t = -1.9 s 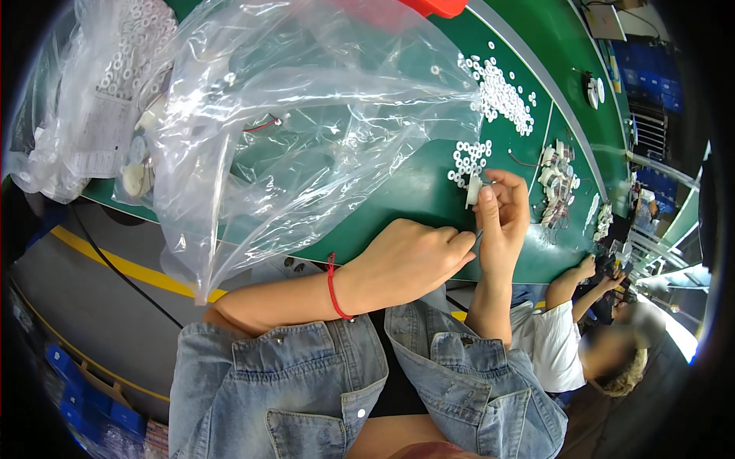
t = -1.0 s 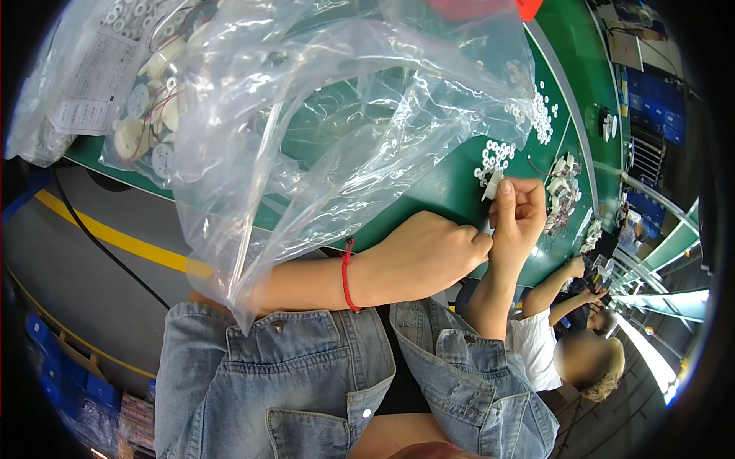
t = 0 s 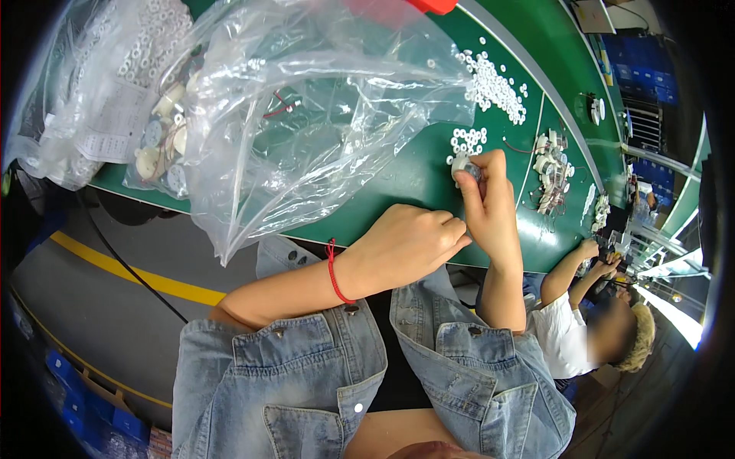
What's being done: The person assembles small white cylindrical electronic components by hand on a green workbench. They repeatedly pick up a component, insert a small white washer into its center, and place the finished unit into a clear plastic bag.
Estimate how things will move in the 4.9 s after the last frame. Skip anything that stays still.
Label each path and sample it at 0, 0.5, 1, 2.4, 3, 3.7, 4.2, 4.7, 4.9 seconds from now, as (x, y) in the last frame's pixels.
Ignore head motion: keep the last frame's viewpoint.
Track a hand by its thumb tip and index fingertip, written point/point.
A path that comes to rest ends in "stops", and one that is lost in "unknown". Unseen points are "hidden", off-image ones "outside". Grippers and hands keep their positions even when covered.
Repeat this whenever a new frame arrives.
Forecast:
small white motor with wires: (465, 169) (534, 185) (562, 179) hidden hidden hidden hidden hidden hidden
small white motor with wires: hidden hidden hidden hidden hidden (417, 212) (462, 295) (470, 290) (481, 295)
small white motor with wires: hidden hidden hidden hidden hidden (411, 185) (452, 288) (426, 242) (427, 245)
large clear plastic bag of motors: (293, 120) (293, 120) (293, 120) (277, 83) (318, 97) (230, 82) (296, 88) stops
left hand: (463, 242)/(447, 235) (456, 237)/(469, 210) (446, 230)/(453, 216) (185, 117)/(167, 92) (247, 68)/(226, 49) (145, 104)/(129, 68) (474, 272)/(476, 231) (438, 224)/(445, 230) (438, 237)/(444, 241)
right hand: (462, 170)/(475, 168) (552, 184)/(544, 181) (563, 172)/(570, 172) (216, 102)/(203, 73) (299, 105)/(309, 82) (391, 232)/(393, 174) (431, 308)/(447, 273) (446, 283)/(473, 254) (475, 281)/(476, 264)

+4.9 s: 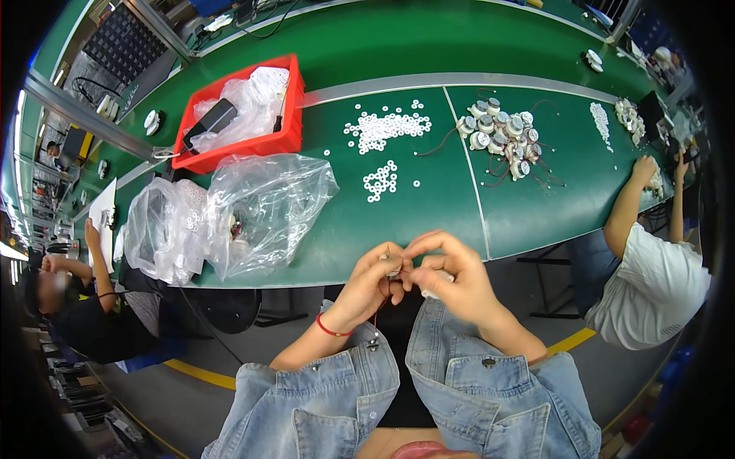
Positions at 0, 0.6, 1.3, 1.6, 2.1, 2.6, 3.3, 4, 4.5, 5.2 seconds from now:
small white motor with wires: (438, 282) (471, 206) (434, 192) (424, 214) (416, 200) (412, 202) (450, 201) (433, 181) (450, 182) (442, 182)
small white motor with wires: (390, 265) (347, 231) (394, 215) (390, 226) (378, 214) (375, 215) (397, 242) hidden hidden hidden
left hand: (396, 256)/(406, 256) (359, 220)/(364, 209) (419, 217)/(431, 184) (419, 229)/(424, 217) (407, 217)/(406, 207) (406, 223)/(405, 184) (422, 248)/(433, 210) (422, 256)/(437, 247) (422, 255)/(435, 250) (424, 264)/(433, 256)
right hand: (416, 271)/(411, 257) (485, 188)/(470, 183) (424, 206)/(432, 186) (414, 232)/(424, 206) (417, 216)/(419, 189) (416, 217)/(414, 192) (466, 187)/(451, 195) (442, 180)/(436, 169) (450, 183)/(453, 173) (441, 182)/(448, 174)

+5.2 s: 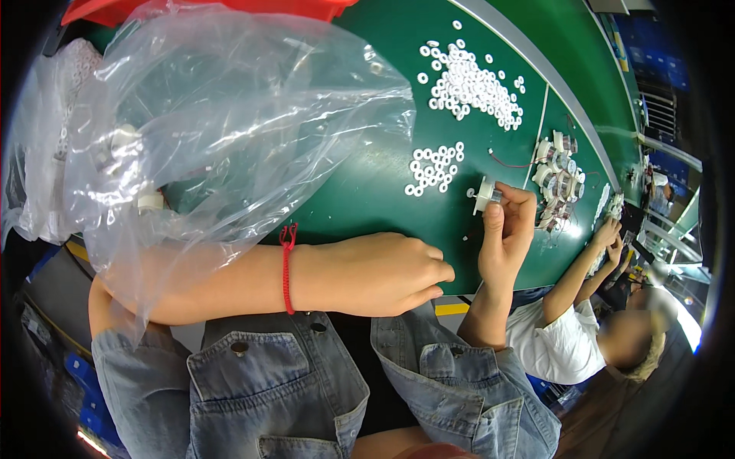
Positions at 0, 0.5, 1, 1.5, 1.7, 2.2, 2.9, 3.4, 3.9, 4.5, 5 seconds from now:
small white motor with wires: (488, 194) (488, 194) (487, 193) (480, 193) (476, 192) (472, 191) (542, 215) (574, 196) hidden hidden hidden
small white motor with wires: hidden hidden hidden hidden hidden hidden (405, 256) (439, 253) (477, 247) (487, 225) (483, 209)
small white washer: (471, 193) (471, 193) (471, 193) hidden hidden hidden (537, 218) hidden hidden hidden hidden
left hand: (432, 296)/(437, 279) (430, 295)/(433, 278) (431, 293)/(430, 278) (431, 294)/(435, 278) (430, 293)/(434, 279) (430, 293)/(435, 280) (445, 273)/(446, 269) (451, 276)/(465, 249) (471, 242)/(464, 262) (449, 263)/(433, 274) (455, 262)/(440, 271)
right hand: (491, 198)/(497, 187) (490, 198)/(499, 185) (486, 197)/(497, 185) (471, 198)/(487, 188) (465, 197)/(485, 193) (464, 196)/(482, 191) (572, 213)/(553, 200) (569, 185)/(582, 186) (436, 273)/(481, 221) (492, 242)/(494, 186) (470, 226)/(489, 183)

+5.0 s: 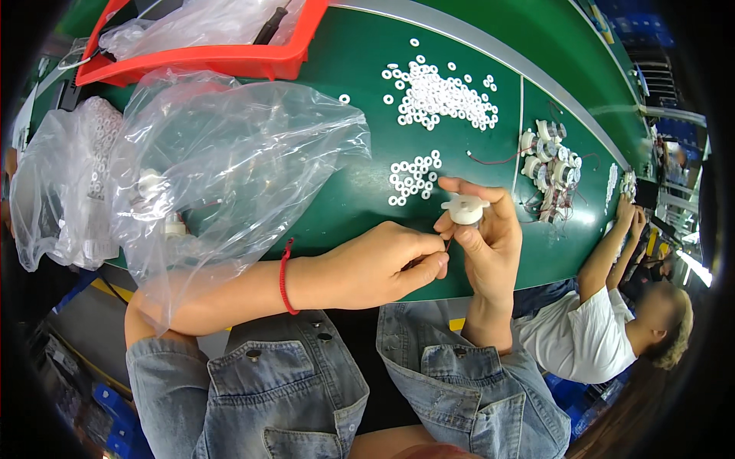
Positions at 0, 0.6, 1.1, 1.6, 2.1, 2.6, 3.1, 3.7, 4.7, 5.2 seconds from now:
small white motor with wires: (465, 209) (461, 183) (475, 171) (473, 176) (464, 195) (462, 181) (455, 180) (460, 178) (450, 173) (439, 166)
left hand: (444, 262)/(434, 273) (448, 243)/(453, 249) (448, 241)/(453, 248) (444, 245)/(454, 245) (443, 249)/(454, 251) (438, 252)/(451, 252) (443, 255)/(453, 254) (446, 264)/(448, 264) (448, 267)/(447, 268) (444, 256)/(454, 254)
right hand: (454, 226)/(468, 184) (470, 184)/(472, 173) (475, 176)/(486, 161) (464, 183)/(475, 164) (469, 211)/(479, 176) (461, 192)/(472, 169) (452, 194)/(464, 169) (460, 188)/(472, 165) (453, 185)/(462, 170) (441, 178)/(456, 162)

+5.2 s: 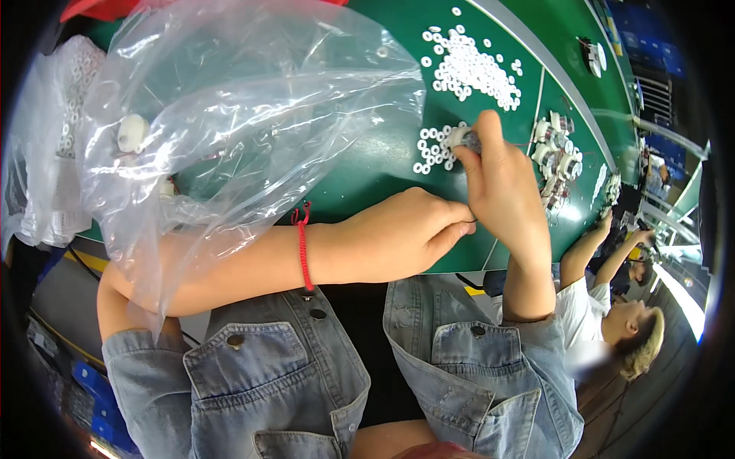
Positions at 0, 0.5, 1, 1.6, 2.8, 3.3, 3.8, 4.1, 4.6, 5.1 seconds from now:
small white motor with wires: (464, 140) (486, 151) (490, 163) (487, 151) (479, 148) (469, 146) (573, 155) hidden hidden hidden
large clear plastic bag of motors: (239, 124) (239, 124) (239, 124) (239, 124) (239, 124) (239, 124) (239, 124) (239, 124) (175, 118) (132, 122)
left hand: (462, 232)/(467, 230) (464, 229)/(466, 227) (463, 235)/(462, 232) (469, 240)/(448, 244) (469, 236)/(450, 240) (465, 241)/(465, 231) (446, 245)/(454, 225) (442, 246)/(452, 221) (133, 177)/(130, 169) (149, 136)/(135, 125)
right hand: (461, 152)/(482, 139) (482, 158)/(489, 144) (492, 172)/(502, 150) (487, 156)/(499, 142) (475, 153)/(492, 143) (466, 157)/(482, 144) (574, 144)/(580, 148) (572, 144)/(574, 133) (565, 142)/(581, 127) (531, 150)/(534, 143)

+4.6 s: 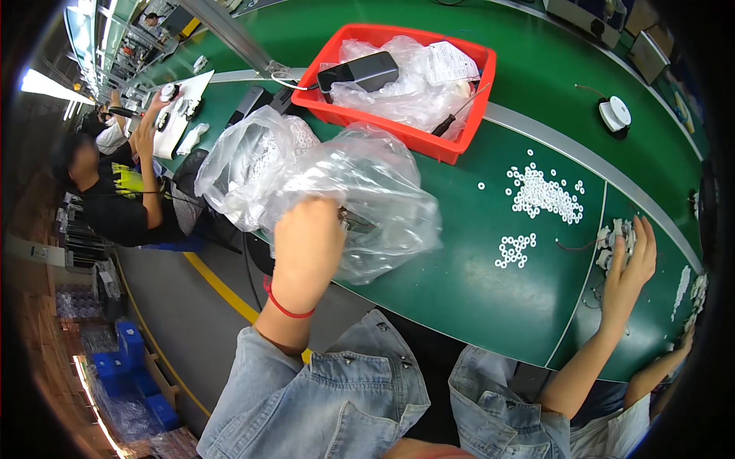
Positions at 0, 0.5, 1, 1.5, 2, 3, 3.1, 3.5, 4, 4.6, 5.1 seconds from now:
small white motor with wires: hidden hidden (314, 232) (520, 285) (532, 283) (554, 251) (555, 242) (550, 234) (546, 231) stops
large clear plastic bag of motors: (356, 201) (323, 192) (332, 199) (392, 220) stops
left hand: (327, 217)/(325, 213) (338, 204)/(331, 193) (307, 207)/(324, 225) (515, 308)/(533, 243) (524, 297)/(546, 258) (529, 324)/(528, 330) (529, 322)/(527, 329) (534, 318)/(526, 328) stops
right hand: (623, 239)/(635, 221) (584, 248)/(585, 241) (569, 253)/(572, 248) (546, 274)/(546, 265) (522, 293)/(536, 268) (554, 256)/(561, 241) (554, 249)/(561, 235) (552, 239)/(558, 228) (549, 236)/(556, 224) (548, 236)/(556, 227) (543, 238)/(552, 228)

